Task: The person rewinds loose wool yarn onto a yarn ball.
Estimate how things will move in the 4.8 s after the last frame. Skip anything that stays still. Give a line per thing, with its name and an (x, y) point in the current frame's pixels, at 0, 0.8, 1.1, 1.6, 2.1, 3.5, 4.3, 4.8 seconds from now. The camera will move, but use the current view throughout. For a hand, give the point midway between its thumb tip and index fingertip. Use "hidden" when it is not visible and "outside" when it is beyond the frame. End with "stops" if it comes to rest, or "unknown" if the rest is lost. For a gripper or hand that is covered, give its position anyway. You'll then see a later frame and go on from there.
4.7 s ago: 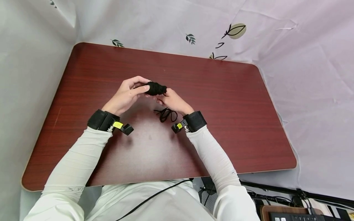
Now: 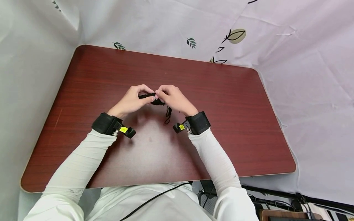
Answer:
black yarn ball: (152, 99) (152, 88) (155, 94) (155, 102) (148, 95) (157, 102) (153, 88) (156, 92)
left hand: (155, 95) (148, 85) (153, 90) (155, 99) (151, 92) (157, 97) (150, 84) (153, 87)

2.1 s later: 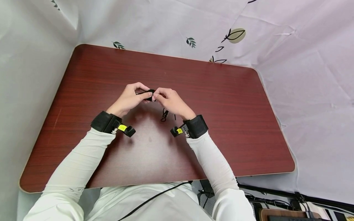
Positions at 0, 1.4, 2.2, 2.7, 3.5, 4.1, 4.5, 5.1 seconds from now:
black yarn ball: (148, 95) (156, 101) (152, 87) (156, 92) (153, 97) (153, 88) (154, 87) (157, 99)
left hand: (151, 91) (157, 97) (150, 84) (153, 87) (155, 93) (151, 84) (151, 82) (157, 94)
right hand: (154, 97) (162, 93) (154, 101) (158, 100) (159, 94) (154, 101) (156, 102) (162, 93)

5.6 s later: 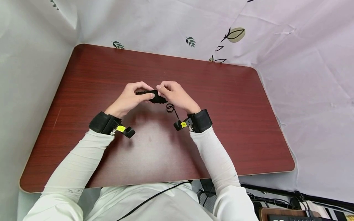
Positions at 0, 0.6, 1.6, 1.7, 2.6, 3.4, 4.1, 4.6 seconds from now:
black yarn ball: (153, 96) (151, 89) (155, 95) (155, 100) (152, 89) (150, 85) (153, 103) (152, 101)
left hand: (154, 92) (151, 86) (154, 91) (155, 94) (150, 85) (146, 81) (153, 98) (152, 97)
right hand: (158, 91) (153, 96) (159, 98) (161, 96) (154, 98) (153, 102) (159, 98) (160, 95)

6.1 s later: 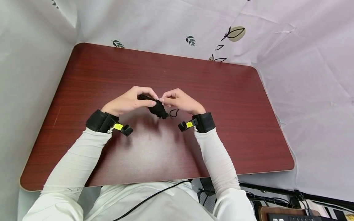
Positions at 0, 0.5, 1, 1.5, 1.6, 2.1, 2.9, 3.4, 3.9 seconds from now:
black yarn ball: (154, 106) (151, 95) (153, 85) (154, 99) (154, 102) (150, 93) (152, 87) (155, 99) (153, 92)
left hand: (157, 102) (153, 90) (149, 81) (155, 93) (155, 96) (151, 88) (149, 82) (155, 93) (154, 87)
right hand: (162, 103) (157, 98) (154, 100) (162, 92) (162, 91) (157, 92) (158, 96) (160, 91) (157, 87)

